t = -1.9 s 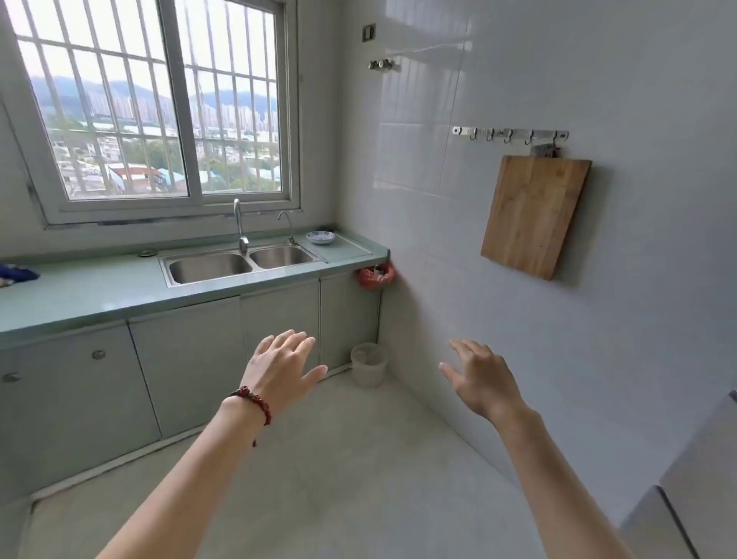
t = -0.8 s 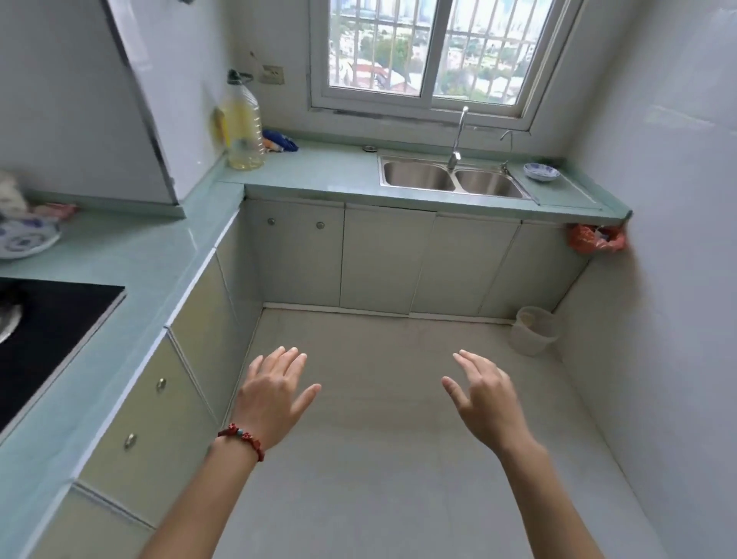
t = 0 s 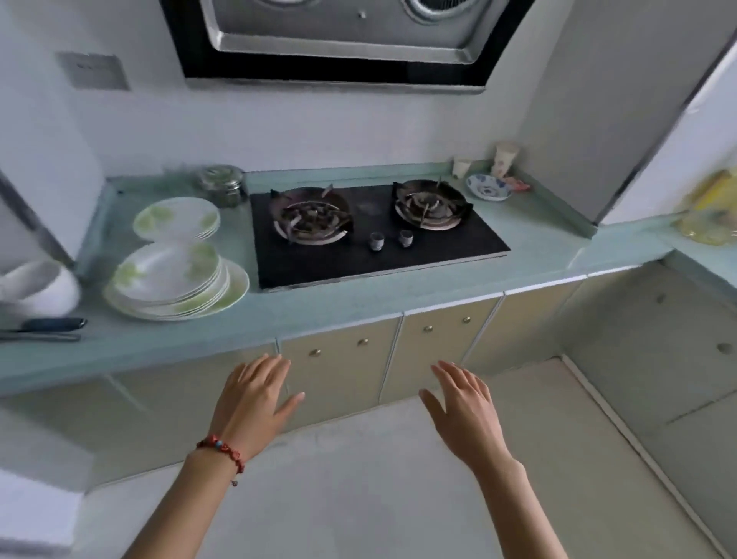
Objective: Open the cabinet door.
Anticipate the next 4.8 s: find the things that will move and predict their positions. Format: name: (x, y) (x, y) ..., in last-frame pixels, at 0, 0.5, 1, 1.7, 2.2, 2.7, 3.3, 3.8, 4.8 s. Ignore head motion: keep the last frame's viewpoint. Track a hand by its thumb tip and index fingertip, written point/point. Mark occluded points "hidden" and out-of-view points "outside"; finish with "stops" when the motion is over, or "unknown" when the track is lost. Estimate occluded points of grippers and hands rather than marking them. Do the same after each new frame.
pale green cabinet door: (98, 432) (98, 432) (98, 432) (98, 432) (91, 430) (4, 464) outside outside outside
pale green cabinet door: (198, 409) (198, 409) (198, 409) (198, 409) (217, 387) (234, 396) (244, 415) (259, 429) (367, 443)
left hand: (306, 375)/(280, 385) (26, 420)/(26, 447) (1, 417)/(6, 444) (69, 390)/(77, 383) (79, 384)/(73, 375) (40, 450)/(34, 457) outside outside outside
right hand: (420, 385)/(432, 357) (185, 390)/(201, 361) (130, 414)/(138, 389) (119, 379)/(114, 370) (110, 381)/(109, 372) (117, 423)/(120, 431) (153, 470)/(150, 482) (205, 490)/(201, 490) (161, 491)/(180, 462)

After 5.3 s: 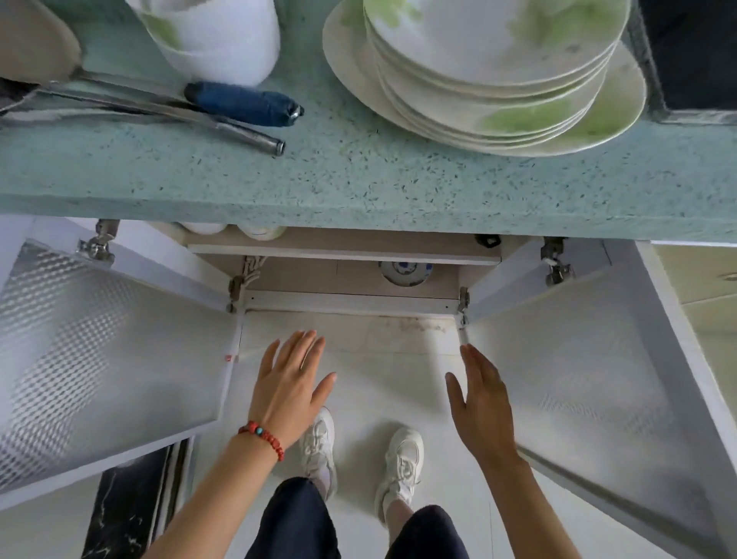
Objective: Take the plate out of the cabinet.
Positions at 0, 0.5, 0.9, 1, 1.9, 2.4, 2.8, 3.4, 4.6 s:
blue and white floral plate: (405, 270) (405, 270) (405, 270) (405, 270) (399, 283) (391, 318) (394, 338) (394, 399) outside
left hand: (336, 355)/(316, 353) (363, 317)/(352, 305) (377, 287)/(369, 273) (377, 281)/(371, 267) (381, 279)/(380, 269) (371, 316)/(370, 305) (370, 338)/(369, 324) (360, 389)/(364, 372) outside
right hand: (449, 376)/(463, 348) (427, 325)/(437, 310) (429, 290)/(438, 279) (430, 283)/(438, 272) (426, 287)/(424, 281) (423, 327)/(422, 317) (429, 349)/(430, 339) (435, 409)/(433, 394) outside

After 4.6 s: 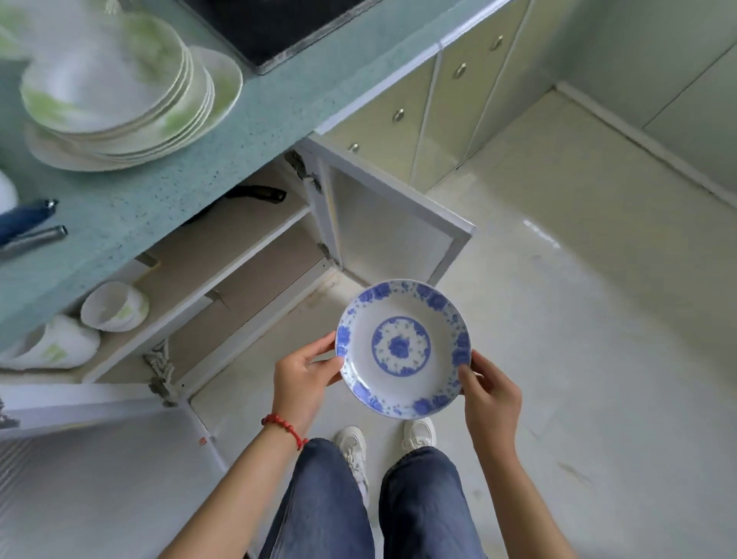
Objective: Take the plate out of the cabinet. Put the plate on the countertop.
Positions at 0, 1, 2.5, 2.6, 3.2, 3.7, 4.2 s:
blue and white floral plate: (402, 348) outside outside outside outside outside outside
left hand: (345, 358)/(343, 331) outside outside outside outside outside outside
right hand: (460, 366)/(457, 347) outside outside outside outside outside outside

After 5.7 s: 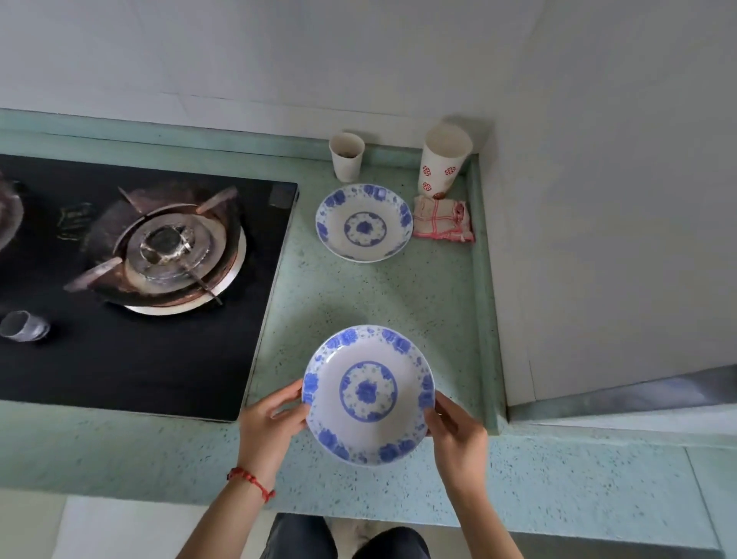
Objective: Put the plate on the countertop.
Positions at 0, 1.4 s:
blue and white floral plate: (368, 394) (365, 313)
left hand: (314, 403)/(309, 377) (320, 322)/(320, 298)
right hand: (426, 406)/(421, 390) (414, 323)/(407, 309)

